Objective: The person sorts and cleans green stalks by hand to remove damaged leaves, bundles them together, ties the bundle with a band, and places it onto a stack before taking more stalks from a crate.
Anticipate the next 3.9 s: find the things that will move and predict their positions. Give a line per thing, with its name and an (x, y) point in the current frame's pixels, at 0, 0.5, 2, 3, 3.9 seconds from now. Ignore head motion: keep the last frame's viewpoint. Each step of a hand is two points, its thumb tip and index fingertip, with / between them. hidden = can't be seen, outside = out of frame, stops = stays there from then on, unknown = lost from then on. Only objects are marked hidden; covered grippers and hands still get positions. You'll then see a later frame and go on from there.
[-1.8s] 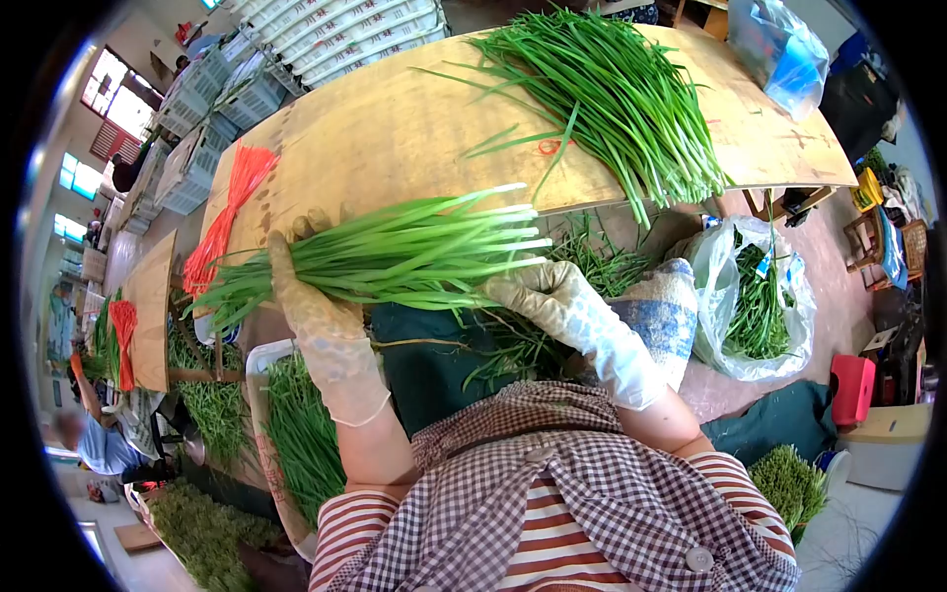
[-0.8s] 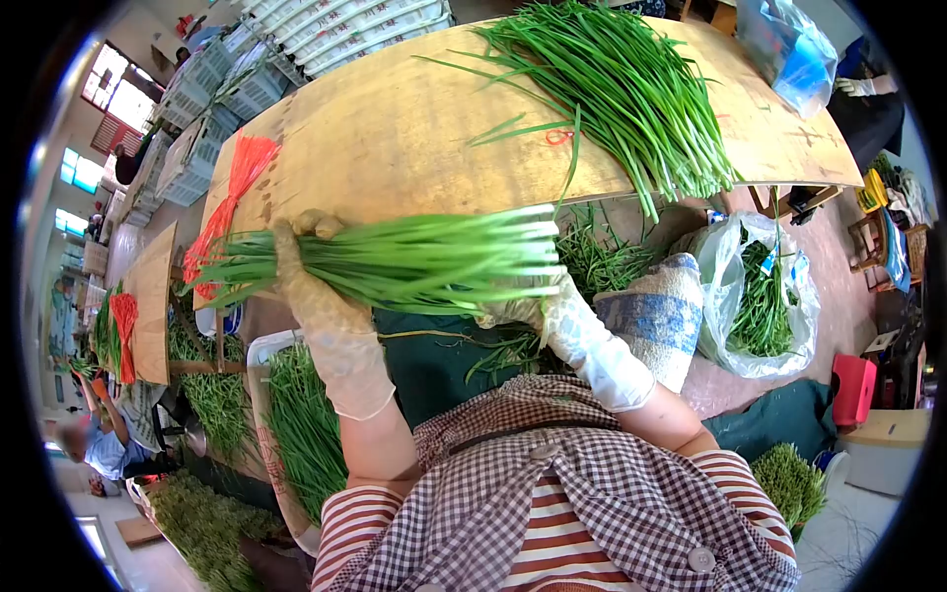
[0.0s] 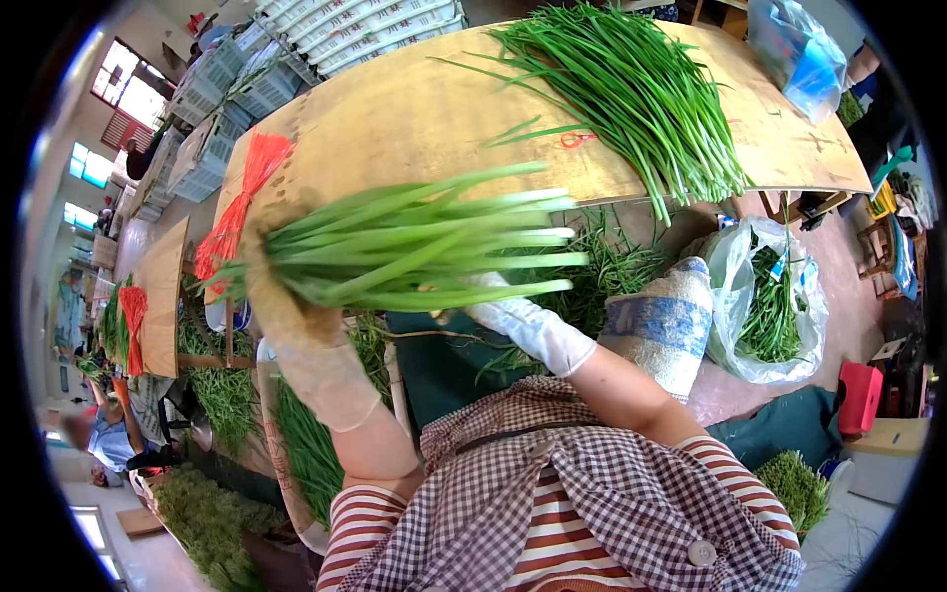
handful of green chives: (385, 247) (323, 251) (412, 235) (396, 281) (413, 294)
left hand: (243, 229)/(264, 219) (226, 282)/(238, 264) (313, 246)/(327, 229) (274, 249)/(298, 278) (329, 245)/(340, 272)
right hand: (441, 292)/(437, 288) (589, 258)/(584, 239) (524, 243)/(519, 226) (605, 253)/(600, 230) (548, 277)/(544, 267)

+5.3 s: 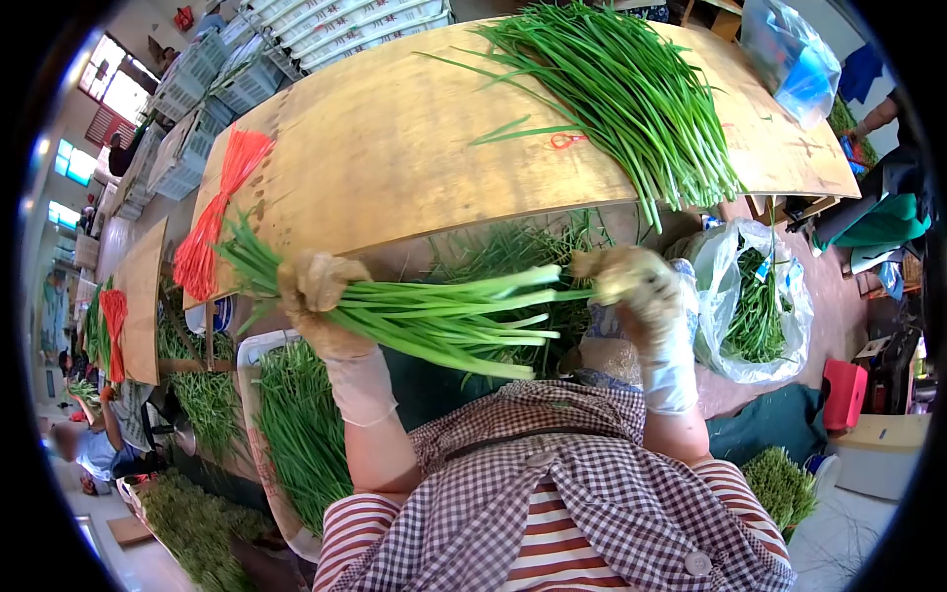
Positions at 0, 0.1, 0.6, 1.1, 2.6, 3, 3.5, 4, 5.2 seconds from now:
handful of green chives: (397, 314) (376, 315) (372, 320) (377, 318) (363, 291) (345, 284) (332, 288) (346, 296) (366, 293)
single green chive leaf: (540, 297) (590, 275) hidden hidden hidden hidden hidden hidden hidden
left hand: (282, 269)/(300, 297) (259, 278)/(279, 307) (252, 290)/(279, 322) (272, 289)/(301, 319) (276, 256)/(299, 283) (242, 268)/(268, 293) (230, 281)/(260, 302) (245, 275)/(275, 307) (259, 271)/(283, 302)
right hand: (633, 282)/(619, 277) (700, 259)/(683, 254) (519, 308)/(515, 296) (492, 330)/(489, 308) (490, 332)/(487, 314) (518, 300)/(513, 276) (540, 279)/(536, 269) (494, 316)/(493, 294) (492, 313)/(486, 297)

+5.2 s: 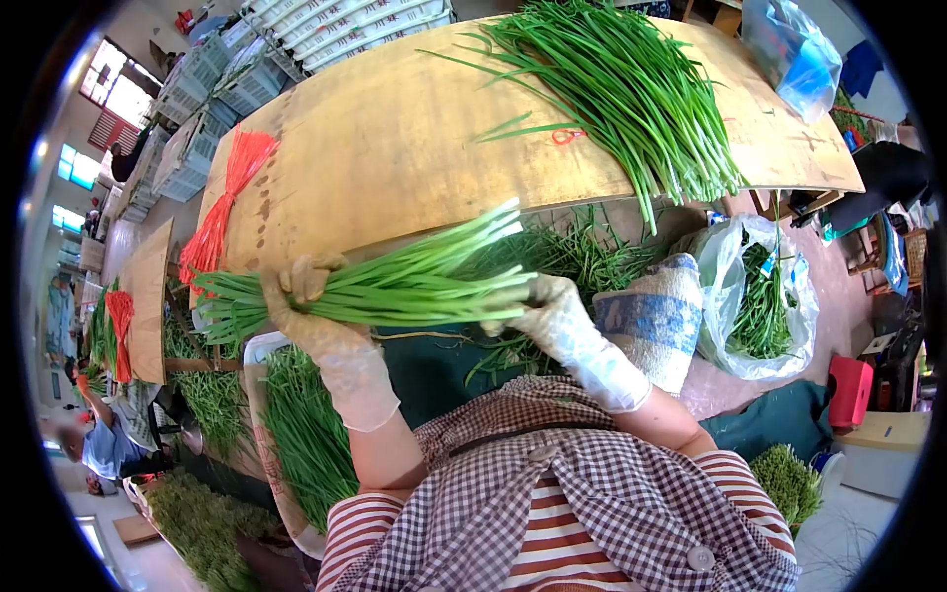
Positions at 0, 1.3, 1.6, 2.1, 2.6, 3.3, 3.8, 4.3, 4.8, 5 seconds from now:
handful of green chives: (370, 289) (439, 174) (437, 169) (444, 180) (454, 199) (452, 198) (463, 200) stops
left hand: (264, 269)/(288, 298) (477, 246)/(489, 238) (491, 226)/(509, 223) (510, 245)/(516, 266) (509, 313)/(509, 323) (508, 321)/(509, 317) (514, 323)/(513, 322) (510, 316)/(512, 316) stops
right hand: (494, 308)/(489, 292) (478, 283)/(470, 283) (518, 328)/(556, 252) (492, 333)/(522, 262) (480, 104)/(478, 72) outside (417, 46)/(438, 57) outside/(403, 0) (434, 26)/(430, 15) (467, 0)/outside

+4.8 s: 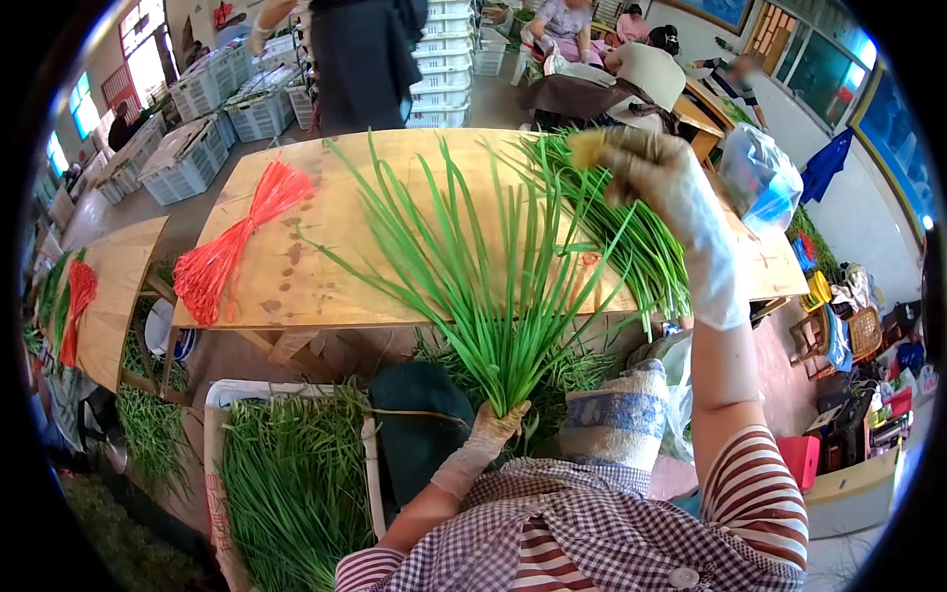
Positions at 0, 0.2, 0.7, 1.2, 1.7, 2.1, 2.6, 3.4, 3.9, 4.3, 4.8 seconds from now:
handful of green chives: (496, 296) (496, 292) (497, 296) (494, 296) (503, 302) (509, 293) (510, 294) (686, 197) (690, 225) hidden hidden
left hand: (526, 402)/(524, 402) (523, 401)/(522, 400) (526, 404)/(525, 403) (530, 403)/(526, 401) (537, 405)/(533, 404) (558, 384)/(556, 399) (569, 425)/(565, 402) (644, 137)/(617, 115) (662, 332)/(656, 300) (659, 324)/(649, 306) (598, 258)/(584, 251)
right hand: (599, 175)/(585, 158) (582, 141)/(574, 132) (530, 185)/(533, 183) (572, 242)/(555, 228) (578, 63)/(554, 64) (593, 403)/(594, 371) (541, 396)/(556, 361) (691, 248)/(696, 245) (705, 254)/(709, 252) (740, 251)/(739, 244) (702, 255)/(700, 250)

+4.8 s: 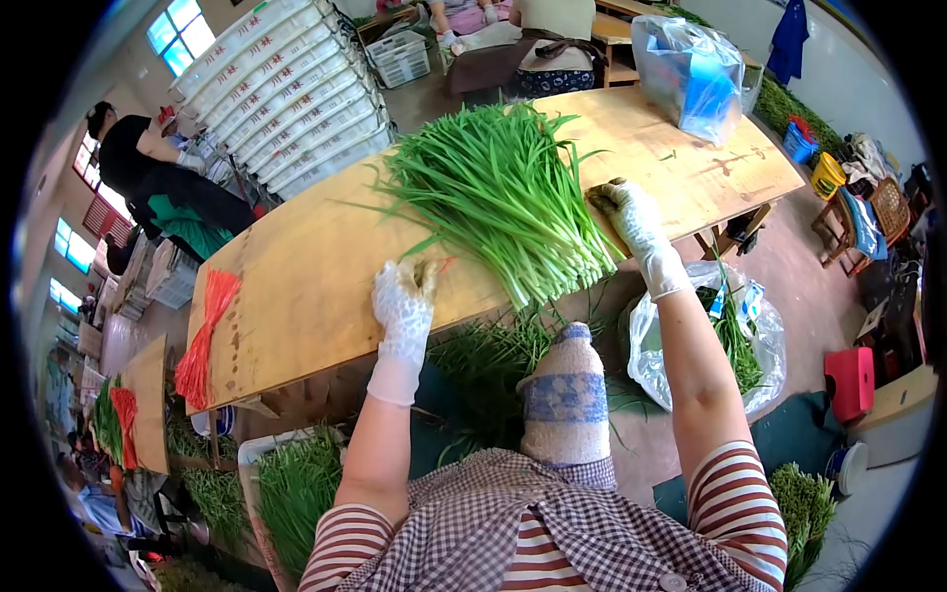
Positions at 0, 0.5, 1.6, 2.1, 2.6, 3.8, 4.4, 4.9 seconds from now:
large bunch of green chives: (503, 200) (503, 200) (496, 210) (494, 211) (484, 221) (491, 220) (480, 223) (440, 296)
red plastic tie: (445, 263) (443, 248) (553, 174) (490, 202) (488, 205) (507, 211) (486, 219) (400, 256)
left hand: (435, 266)/(420, 264) (427, 241)/(431, 249) (529, 260)/(478, 216) (492, 225)/(479, 212) (489, 237)/(483, 203) (513, 249)/(495, 171) (453, 275)/(437, 258) (446, 404)/(437, 349)
right hand: (596, 201)/(595, 195) (592, 195)/(588, 191) (548, 178)/(546, 179) (492, 207)/(501, 202) (495, 212)/(494, 208) (531, 197)/(526, 192) (529, 257)/(514, 256) (447, 412)/(469, 355)

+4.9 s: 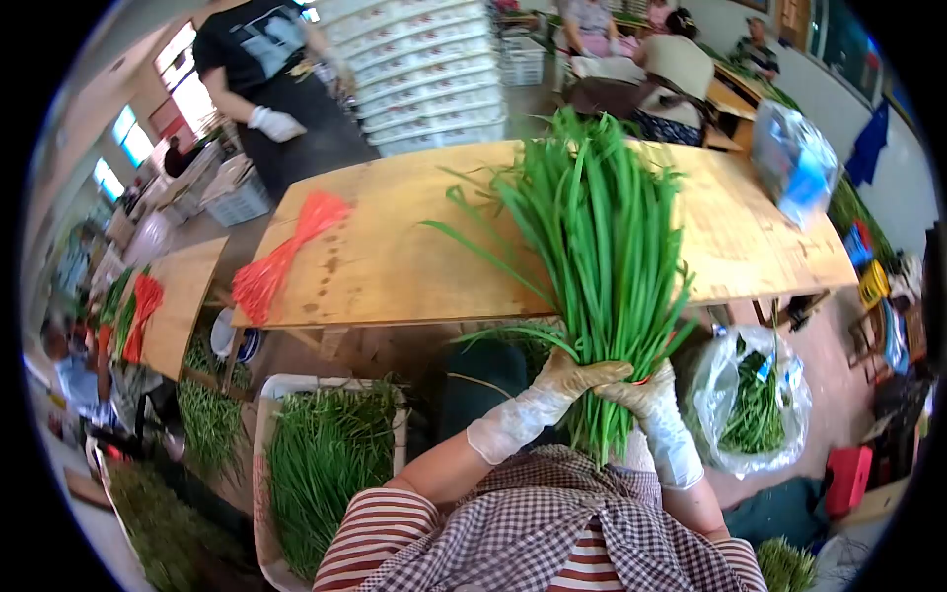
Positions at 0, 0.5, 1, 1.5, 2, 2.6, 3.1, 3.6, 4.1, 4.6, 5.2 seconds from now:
large bunch of green chives: (604, 281) (494, 143) (463, 138) (502, 215) (498, 230) (543, 276) (556, 152) (558, 155) (511, 134) (505, 210) (513, 215)
red plastic tie: (593, 233) (501, 240) (473, 239) (474, 236) (500, 244) (556, 310) (558, 206) (546, 224) (501, 165) (460, 221) (468, 237)
left hand: (623, 369)/(612, 322) (486, 189)/(494, 171) (457, 154)/(460, 125) (476, 193)/(455, 152) (460, 240)/(459, 217) (535, 345)/(556, 334) (569, 263)/(554, 207) (551, 269)/(532, 208) (453, 202)/(473, 171) (429, 222)/(418, 204) (452, 290)/(428, 214)
right hand: (602, 383)/(621, 339) (513, 224)/(522, 176) (461, 209)/(472, 165) (511, 232)/(511, 233) (489, 267)/(473, 279) (586, 357)/(612, 335) (551, 283)/(568, 223) (530, 271)/(539, 221) (485, 269)/(512, 209) (485, 266)/(484, 244) (477, 199)/(477, 186)

